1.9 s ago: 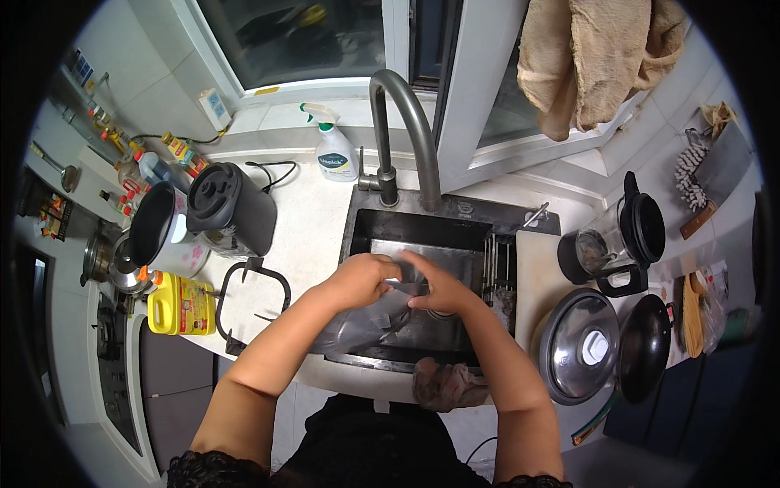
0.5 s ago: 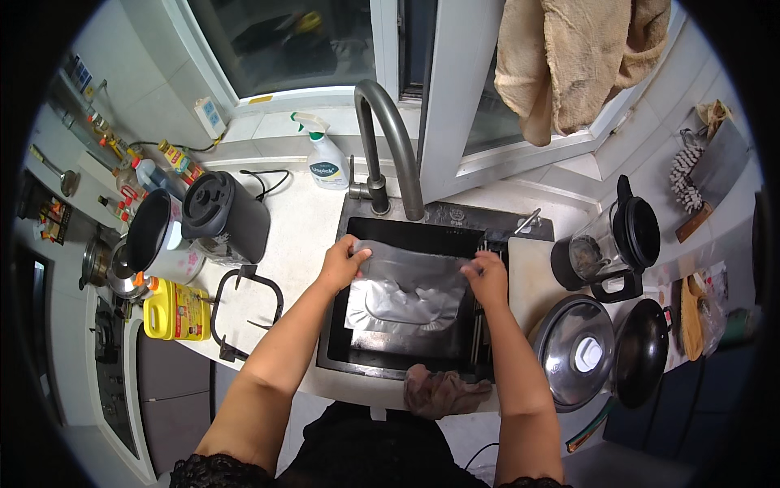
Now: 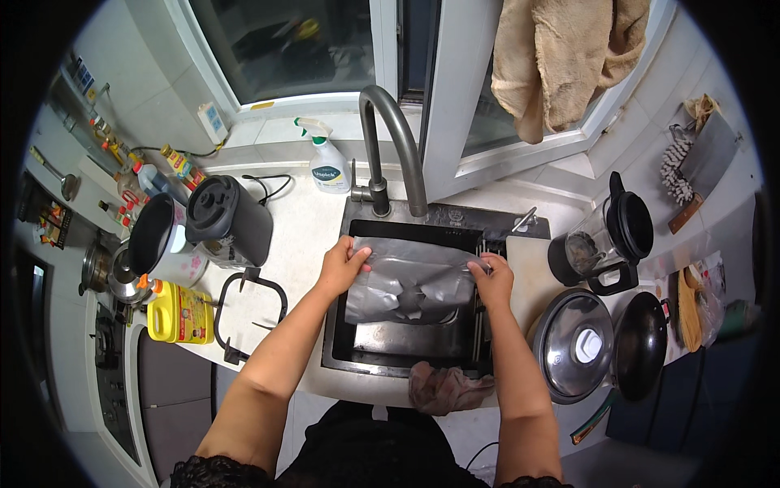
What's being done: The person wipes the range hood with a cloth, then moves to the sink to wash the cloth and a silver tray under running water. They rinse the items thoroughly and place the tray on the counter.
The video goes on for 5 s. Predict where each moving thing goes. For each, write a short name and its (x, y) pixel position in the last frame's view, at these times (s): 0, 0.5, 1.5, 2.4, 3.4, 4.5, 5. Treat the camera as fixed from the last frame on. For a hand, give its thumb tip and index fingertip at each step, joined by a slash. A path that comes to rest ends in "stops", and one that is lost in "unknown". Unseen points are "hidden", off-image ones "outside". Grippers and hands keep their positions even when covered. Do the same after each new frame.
silver foil tray: (409, 284) (399, 297) (261, 317) (260, 315) (248, 313) stops
pinkish-grey cleaning cloth: (448, 388) (448, 388) (448, 388) (448, 388) (415, 360) (393, 217) (338, 220)
left hand: (369, 249)/(362, 251) (362, 238)/(355, 242) (212, 303)/(208, 308) (257, 311)/(244, 302) (367, 337)/(363, 316) (359, 229)/(361, 205) (326, 227)/(333, 211)
right hand: (470, 266)/(479, 261) (457, 293)/(457, 293) (311, 303)/(318, 307) (305, 315)/(323, 307) (406, 383)/(397, 369) (397, 241)/(390, 230) (335, 261)/(331, 250)

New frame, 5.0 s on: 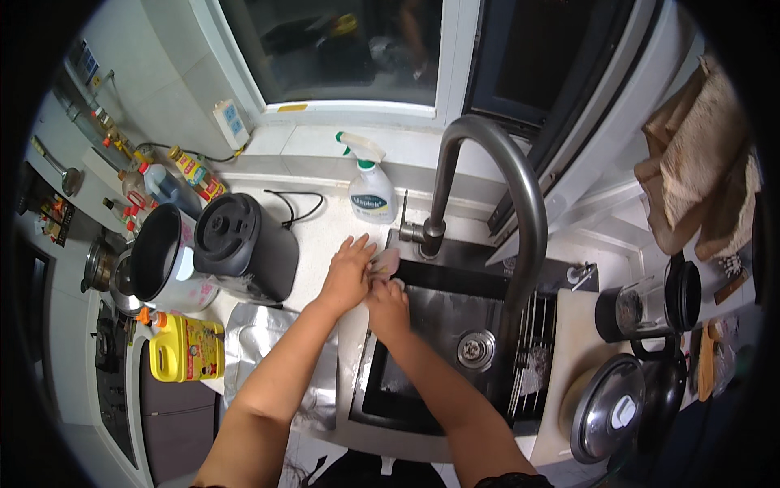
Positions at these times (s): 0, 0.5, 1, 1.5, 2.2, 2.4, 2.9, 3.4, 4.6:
pinkish-grey cleaning cloth: (385, 266) (362, 402) outside (546, 371) (589, 376) (522, 156) (455, 435) (538, 95) (508, 172)
left hand: (366, 267)/(375, 248) (367, 298)/(375, 277) (465, 252)/(476, 233) (518, 212)/(526, 222) (467, 193)/(474, 185) (456, 161)/(456, 135) (442, 292)/(474, 297) (521, 183)/(524, 134) (511, 160)/(521, 108)
right hand: (372, 302)/(368, 289) (362, 408)/(353, 400) (528, 388)/(544, 361) (514, 308)/(556, 272) (557, 292)/(592, 250) (493, 167)/(529, 120) (438, 360)/(462, 322) (535, 269)/(566, 225) (539, 255)/(557, 207)

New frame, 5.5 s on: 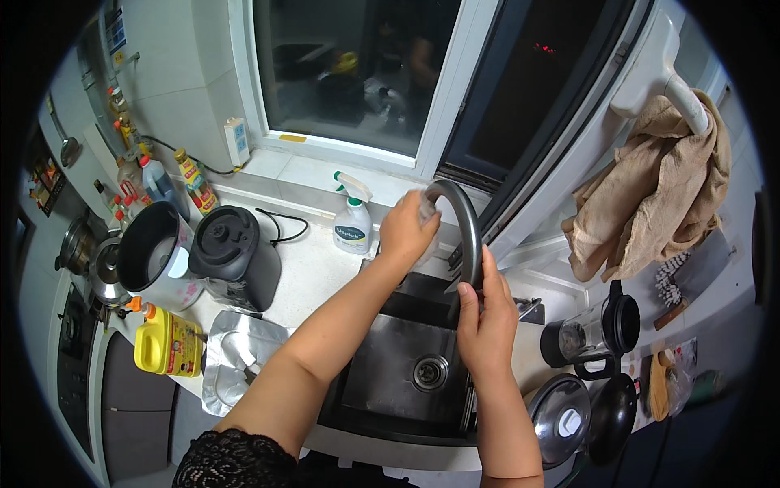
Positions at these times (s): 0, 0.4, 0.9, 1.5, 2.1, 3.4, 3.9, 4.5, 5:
pinkish-grey cleaning cloth: (427, 226) (407, 266) (396, 267) (402, 274) (407, 262) (392, 273) (398, 301) (402, 329) (385, 296)
left hand: (437, 217)/(425, 194) (414, 262)/(401, 255) (407, 284)/(399, 261) (401, 291)/(410, 269) (409, 283)/(418, 261) (385, 299)/(402, 272) (401, 272)/(403, 242) (404, 315)/(398, 303) (358, 298)/(370, 286)
right hand: (470, 285)/(490, 247) (480, 284)/(499, 247) (477, 284)/(496, 249) (477, 288)/(495, 253) (476, 295)/(482, 279) (438, 272)/(443, 262) (441, 248)/(450, 227) (418, 303)/(415, 301) (428, 270)/(438, 273)

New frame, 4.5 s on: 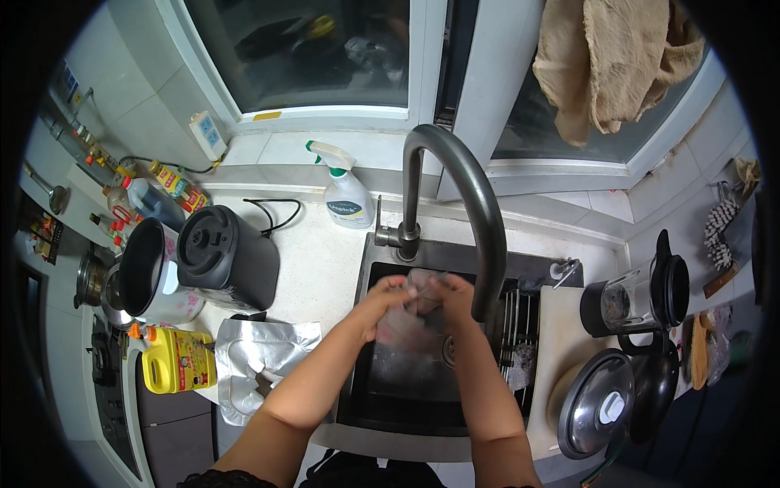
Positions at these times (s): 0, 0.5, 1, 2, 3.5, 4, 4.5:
pinkish-grey cleaning cloth: (414, 311) (390, 275) (379, 296) (385, 278) (397, 276) stops
left hand: (414, 296)/(407, 280) (357, 283)/(371, 267) (331, 272)/(336, 273) (371, 284)/(365, 272) (378, 290)/(375, 281) stops
right hand: (430, 279)/(428, 275) (439, 237)/(451, 239) (440, 266)/(436, 267) (406, 253)/(421, 236) (402, 253)/(412, 241) (403, 252)/(417, 238) (406, 252)/(418, 251)

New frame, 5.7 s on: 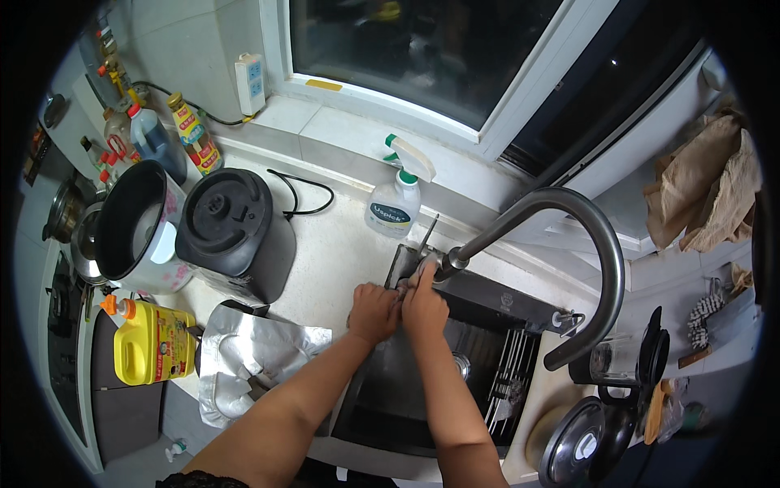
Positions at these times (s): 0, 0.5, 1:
right hand: (409, 285)/(433, 257) (424, 239)/(430, 224) (430, 220)/(429, 226)

